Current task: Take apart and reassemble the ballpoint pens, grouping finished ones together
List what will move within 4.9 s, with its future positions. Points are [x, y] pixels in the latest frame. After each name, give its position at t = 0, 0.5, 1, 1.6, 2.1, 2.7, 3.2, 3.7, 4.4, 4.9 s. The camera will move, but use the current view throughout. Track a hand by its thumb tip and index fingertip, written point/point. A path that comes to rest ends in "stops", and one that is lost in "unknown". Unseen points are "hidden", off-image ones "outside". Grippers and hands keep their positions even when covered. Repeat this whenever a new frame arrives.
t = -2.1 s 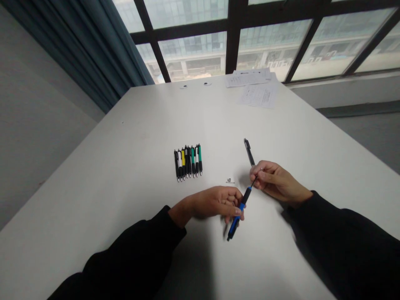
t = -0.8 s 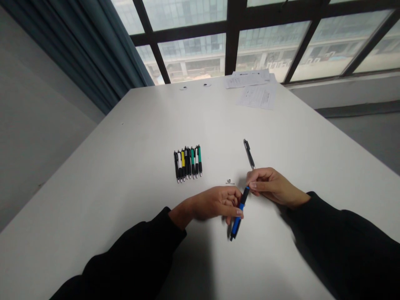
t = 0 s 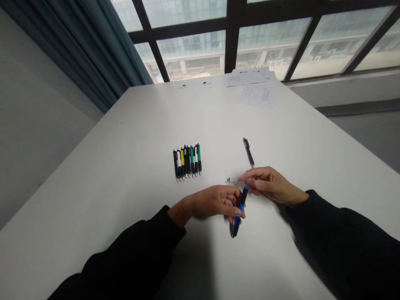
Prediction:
small pen spring: [229, 182] [230, 183] [249, 179] [252, 185] stops
left hand: [245, 216]/[242, 207] [244, 224]/[244, 216] [244, 223]/[243, 215] [244, 221]/[242, 213] stops
right hand: [250, 184]/[240, 182] [234, 185]/[232, 187] [248, 169]/[252, 180] [252, 176]/[256, 185] [251, 175]/[256, 185] [251, 177]/[254, 184] [250, 180]/[251, 187] [248, 180]/[249, 187] [252, 177]/[253, 183] [251, 179]/[253, 185]

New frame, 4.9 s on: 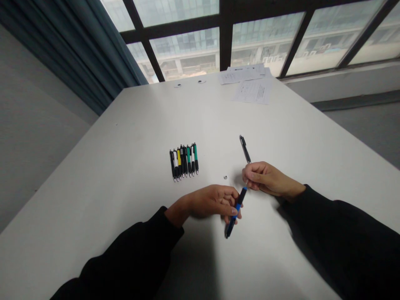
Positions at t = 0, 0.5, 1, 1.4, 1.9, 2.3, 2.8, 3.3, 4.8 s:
silver pen tip cone: [225, 177] [225, 177] [225, 177] [225, 177] [225, 177] [225, 177] [225, 177] [225, 177] [246, 175]
right hand: [247, 176]/[249, 182] [247, 175]/[247, 180] [245, 179]/[245, 183] [250, 183]/[244, 181] [246, 187]/[245, 185] [247, 187]/[246, 185] [247, 187]/[246, 185] [246, 188]/[246, 187] [246, 179]/[242, 172]

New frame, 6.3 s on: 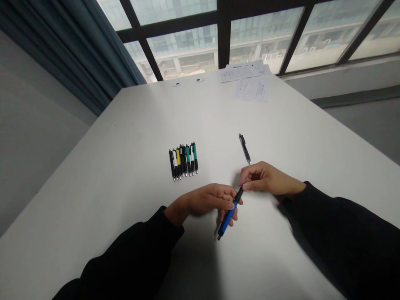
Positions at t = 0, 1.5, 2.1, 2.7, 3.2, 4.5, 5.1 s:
blue ballpoint pen: [231, 212] [233, 211] [227, 177] [238, 182] [240, 194] [239, 153] [243, 151]
left hand: [237, 207]/[241, 206] [239, 208]/[237, 203] [229, 172]/[223, 170] [234, 191]/[236, 186] [240, 206]/[242, 199] [233, 174]/[229, 174] [234, 175]/[230, 177]
right hand: [241, 190]/[244, 189] [240, 182]/[241, 187] [240, 193]/[234, 179] [251, 161]/[246, 161] [243, 165]/[239, 177] [243, 167]/[249, 171] [242, 166]/[250, 171]

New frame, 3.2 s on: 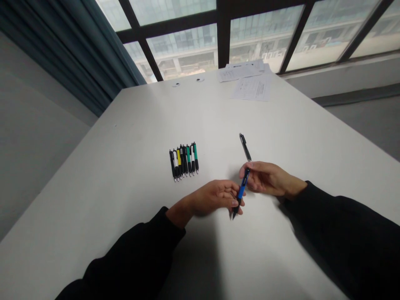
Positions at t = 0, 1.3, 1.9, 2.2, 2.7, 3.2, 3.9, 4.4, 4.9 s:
blue ballpoint pen: [241, 193] [239, 152] [243, 150] [243, 150] [243, 150] [243, 150] [238, 150] [233, 153] [239, 150]
left hand: [241, 205]/[242, 198] [234, 174]/[230, 173] [235, 175]/[231, 177] [236, 176]/[231, 178] stops
right hand: [244, 165]/[240, 176] [244, 166]/[250, 170] [243, 165]/[250, 170] [248, 167]/[253, 171] [249, 167]/[257, 171] [248, 167]/[256, 171] [247, 166]/[242, 163] [252, 167]/[242, 160] [245, 166]/[240, 166]

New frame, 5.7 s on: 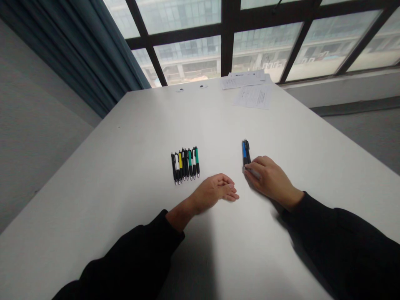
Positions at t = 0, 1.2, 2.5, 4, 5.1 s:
green ballpoint pen: [198, 161] [198, 161] [200, 159] [227, 160] [229, 162]
left hand: [238, 186]/[233, 187] [239, 187]/[233, 187] [203, 171]/[209, 166] [207, 161]/[208, 159] [208, 162]/[209, 164]
right hand: [245, 171]/[245, 172] [245, 169]/[246, 167] [245, 172]/[245, 173] [254, 162]/[252, 162] [254, 161]/[252, 164]

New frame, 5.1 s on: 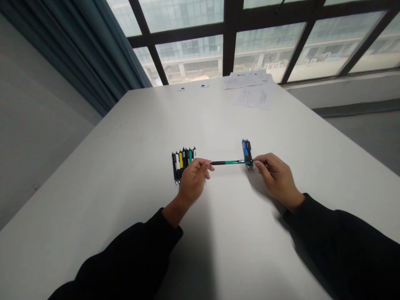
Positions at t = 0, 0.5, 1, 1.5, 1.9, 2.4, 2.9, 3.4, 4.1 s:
left hand: [208, 161]/[210, 164] [207, 162]/[210, 170] [208, 162]/[210, 171] [208, 162]/[211, 172] [208, 162]/[210, 174] [208, 162]/[209, 177] [208, 162]/[208, 180] [208, 162]/[207, 181] [209, 163]/[206, 184]
right hand: [256, 162]/[254, 164] [256, 162]/[254, 166] [256, 163]/[254, 168] [255, 163]/[254, 170] [255, 164]/[254, 171] [255, 163]/[255, 172] stops

